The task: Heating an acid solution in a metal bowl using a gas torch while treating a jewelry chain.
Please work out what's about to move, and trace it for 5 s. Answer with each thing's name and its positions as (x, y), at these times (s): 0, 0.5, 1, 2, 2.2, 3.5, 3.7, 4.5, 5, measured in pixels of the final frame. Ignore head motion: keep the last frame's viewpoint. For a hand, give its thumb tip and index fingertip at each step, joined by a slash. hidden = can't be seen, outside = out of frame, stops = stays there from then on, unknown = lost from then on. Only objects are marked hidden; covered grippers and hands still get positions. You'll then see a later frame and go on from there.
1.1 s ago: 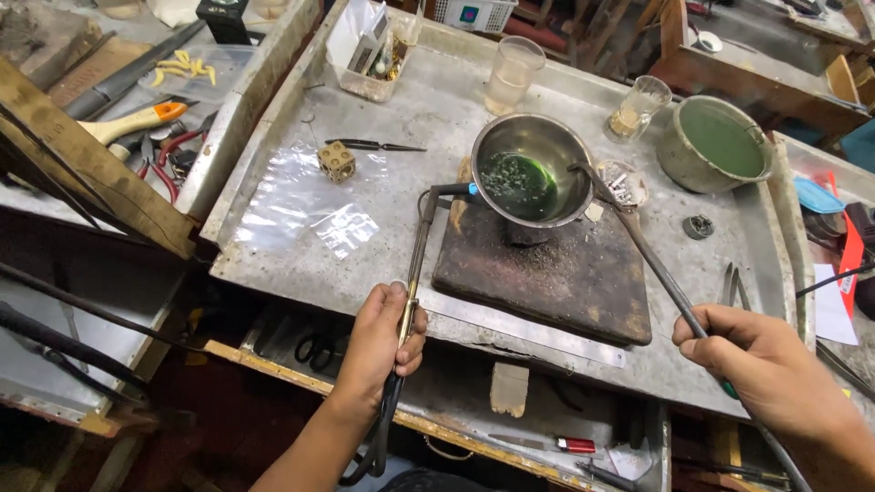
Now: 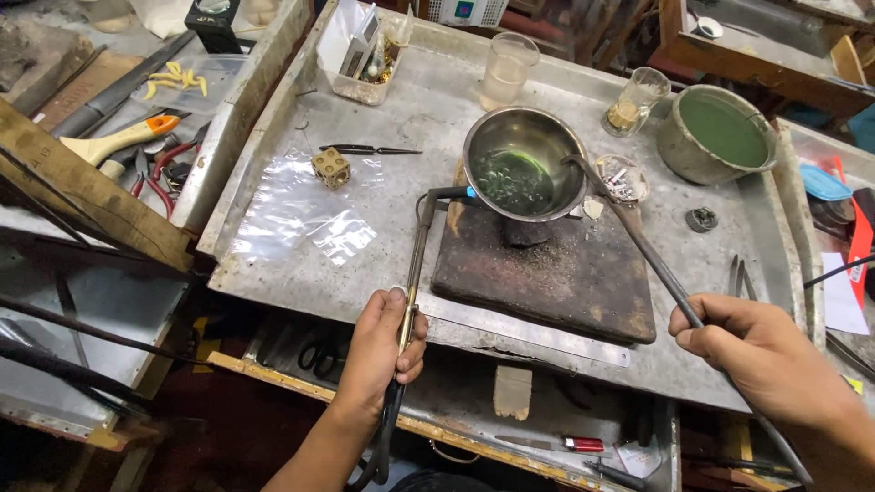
gas torch: (413, 290) (413, 288) (412, 289) (412, 290) (412, 290) (412, 288) (412, 287) (390, 266) (339, 218)
steel bowl: (526, 164) (529, 164) (533, 167) (533, 167) (530, 168) (532, 167) (531, 168) (505, 143) (447, 88)
long metal tongs: (680, 298) (683, 301) (685, 306) (687, 308) (685, 308) (687, 303) (687, 304) (658, 268) (584, 185)
left hand: (399, 292)/(404, 316) (399, 289)/(405, 314) (400, 291)/(406, 312) (399, 291)/(403, 316) (399, 292)/(402, 315) (402, 289)/(406, 313) (402, 288)/(406, 313) (380, 270)/(383, 287) (340, 244)/(341, 239)
right hand: (683, 335)/(679, 349) (684, 337)/(680, 350) (690, 343)/(685, 356) (691, 347)/(688, 359) (689, 345)/(687, 359) (692, 344)/(687, 352) (691, 344)/(683, 353) (666, 305)/(656, 312) (586, 205)/(574, 212)

